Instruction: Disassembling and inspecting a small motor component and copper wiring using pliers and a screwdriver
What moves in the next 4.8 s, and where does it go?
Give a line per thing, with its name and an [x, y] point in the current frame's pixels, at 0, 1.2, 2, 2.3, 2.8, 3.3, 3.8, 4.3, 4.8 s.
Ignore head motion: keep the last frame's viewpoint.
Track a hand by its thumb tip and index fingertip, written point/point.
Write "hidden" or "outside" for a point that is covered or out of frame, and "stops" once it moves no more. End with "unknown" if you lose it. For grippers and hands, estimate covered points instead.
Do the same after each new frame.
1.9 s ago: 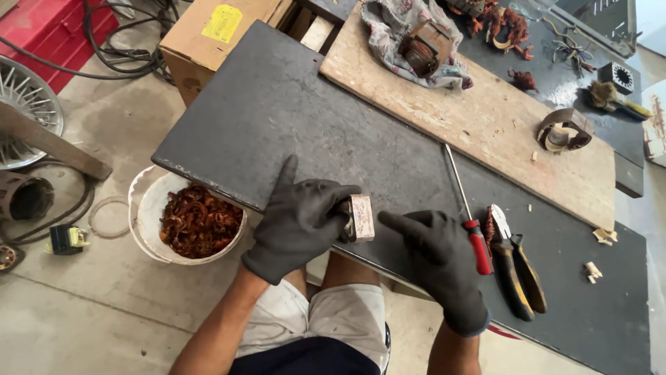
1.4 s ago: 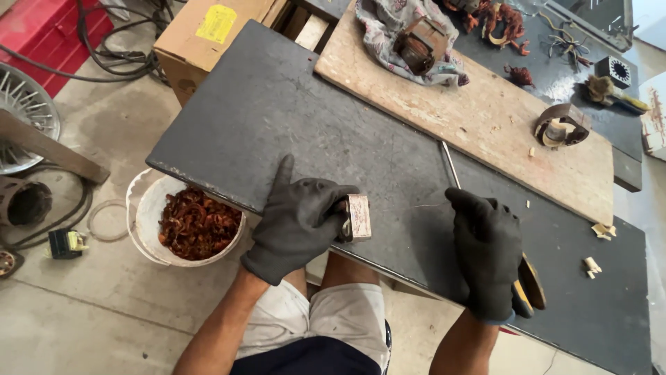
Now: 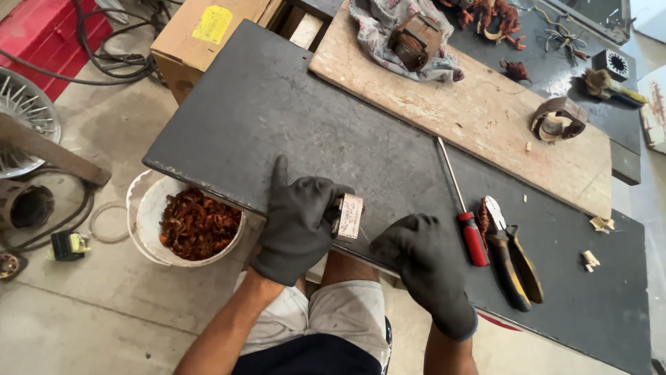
small metal motor stator: [349, 217] [351, 218] [358, 222] [360, 223] [358, 223] [358, 222] [358, 216] [353, 203] [344, 211]
left hand: [356, 212]/[346, 188] [339, 214]/[351, 187] [342, 213]/[355, 189] [371, 273]/[363, 187] [370, 261]/[363, 192] [368, 255]/[361, 196] [370, 256]/[361, 187] [376, 217]/[353, 200] [353, 202]/[348, 207]
right hand: [377, 246]/[375, 246] [352, 231]/[366, 218] [388, 229]/[381, 219] [396, 233]/[377, 217] [444, 221]/[434, 204] [440, 220]/[440, 195] [381, 226]/[383, 215] [367, 222]/[373, 222] [365, 229]/[368, 224]

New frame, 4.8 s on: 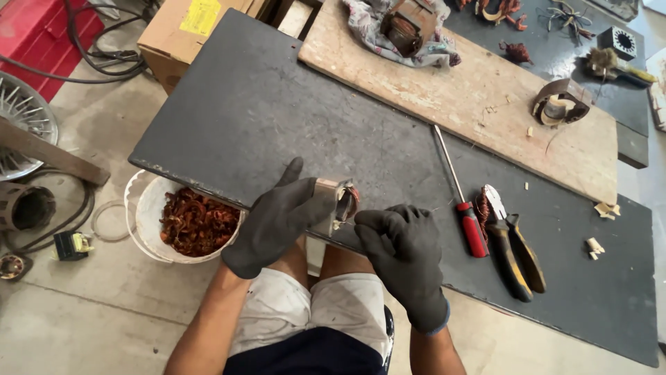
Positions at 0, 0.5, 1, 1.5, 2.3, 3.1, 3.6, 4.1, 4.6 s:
small metal motor stator: [335, 205] [333, 201] [340, 212] [308, 214] [351, 207] [349, 211] stops
left hand: [343, 196]/[340, 201] [343, 201]/[344, 185] [356, 236]/[337, 187] [313, 249]/[310, 189] [372, 235]/[345, 176] [370, 236]/[343, 179] [362, 241]/[344, 181] [363, 240]/[324, 178] [357, 242]/[324, 190]
right hand: [357, 224]/[360, 218] [350, 222]/[353, 217] [336, 231]/[366, 255] [392, 226]/[422, 253] [421, 210]/[453, 179] [385, 228]/[369, 208] [376, 211]/[370, 201] [353, 233]/[355, 207] [384, 227]/[379, 214]

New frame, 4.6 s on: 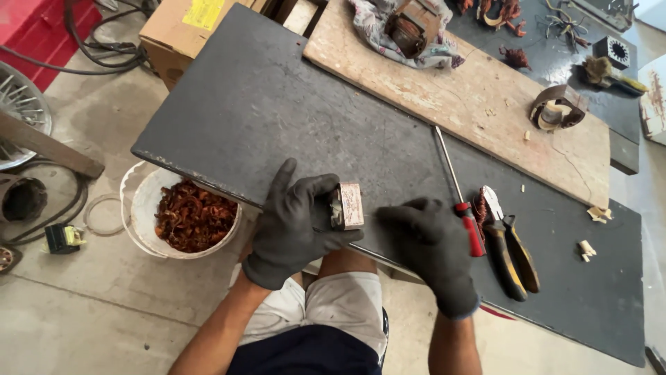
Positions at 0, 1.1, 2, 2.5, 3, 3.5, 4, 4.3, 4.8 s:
small metal motor stator: [347, 206] [347, 207] [359, 204] [346, 211] [358, 222] [286, 162] [268, 159] [262, 150] [260, 149]
left hand: [358, 236]/[327, 184] [353, 240]/[335, 214] [361, 214]/[345, 161] [368, 194]/[372, 191] [364, 202]/[376, 209] [258, 121]/[279, 132] [241, 127]/[256, 119] [231, 121]/[251, 103] [238, 122]/[258, 115]
right hand: [384, 223]/[380, 209] [407, 215]/[402, 206] [405, 220]/[408, 193] [370, 224]/[401, 248] [419, 230]/[442, 262] [504, 304]/[509, 299] outside unknown

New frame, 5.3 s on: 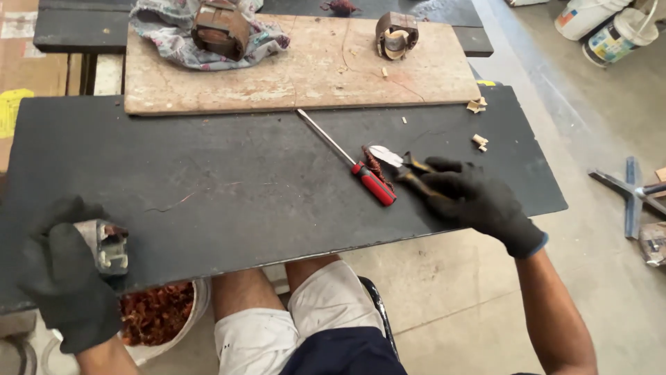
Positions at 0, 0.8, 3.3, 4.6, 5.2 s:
small metal motor stator: [104, 247] [103, 250] [109, 273] stops
wound copper wire bundle: [375, 167] [363, 161] [399, 318] outside outside
black and yellow cutting pliers: [416, 176] [443, 190] stops
right hand: [430, 195]/[425, 180] [353, 166]/[388, 180] [406, 360]/[406, 336] outside outside

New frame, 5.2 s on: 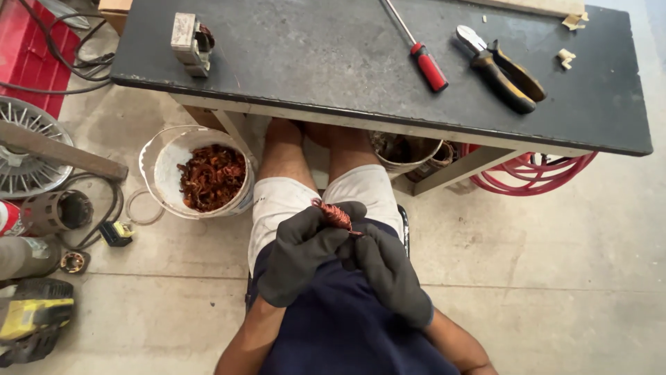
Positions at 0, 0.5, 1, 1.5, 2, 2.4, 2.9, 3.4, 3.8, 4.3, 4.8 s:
wound copper wire bundle: [335, 215] [342, 224] [338, 226] [348, 222] [342, 222] [342, 218] [341, 220] [343, 217] [343, 222] [349, 224] [346, 228]
left hand: [346, 233]/[355, 212] [350, 239]/[349, 238] [358, 243]/[356, 241] [352, 241]/[350, 238] [346, 242]/[342, 238] [353, 240]/[348, 236] [361, 244]/[358, 240] [361, 245]/[356, 240] [363, 248]/[359, 243] [365, 244]/[360, 239] [362, 245]/[356, 238]
right hand: [360, 236]/[353, 264] [366, 240]/[352, 244] [361, 244]/[382, 277] [373, 238]/[384, 267] [367, 241]/[378, 266] [372, 233]/[358, 219] [357, 249]/[344, 223] [368, 244]/[346, 225] [363, 251]/[352, 227] [372, 247]/[356, 225] [375, 247]/[360, 242]

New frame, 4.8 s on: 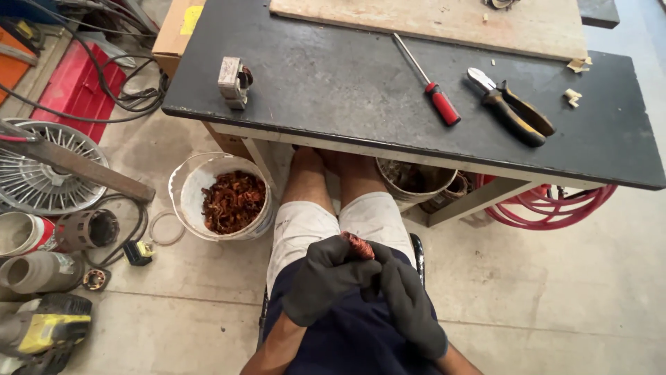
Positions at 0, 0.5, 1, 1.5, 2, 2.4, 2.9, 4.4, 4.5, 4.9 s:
wound copper wire bundle: [359, 246] [363, 244] [359, 248] [364, 250] [363, 244] [363, 251] [366, 248] [365, 249] [369, 253] [372, 259]
left hand: [374, 262]/[369, 256] [375, 263]/[370, 256] [376, 266]/[371, 258] [380, 268]/[374, 260] [380, 269]/[374, 260] [378, 271]/[372, 261] [381, 273]/[375, 263] [382, 272]/[373, 261] [379, 269]/[377, 258] [378, 272]/[378, 269]
right hand: [387, 264]/[372, 260] [387, 258]/[372, 257] [378, 270]/[374, 267] [388, 269]/[382, 284] [386, 264]/[395, 297] [390, 262]/[359, 242] [382, 266]/[377, 301] [385, 265]/[368, 263] [388, 260]/[389, 295] [385, 267]/[398, 299]

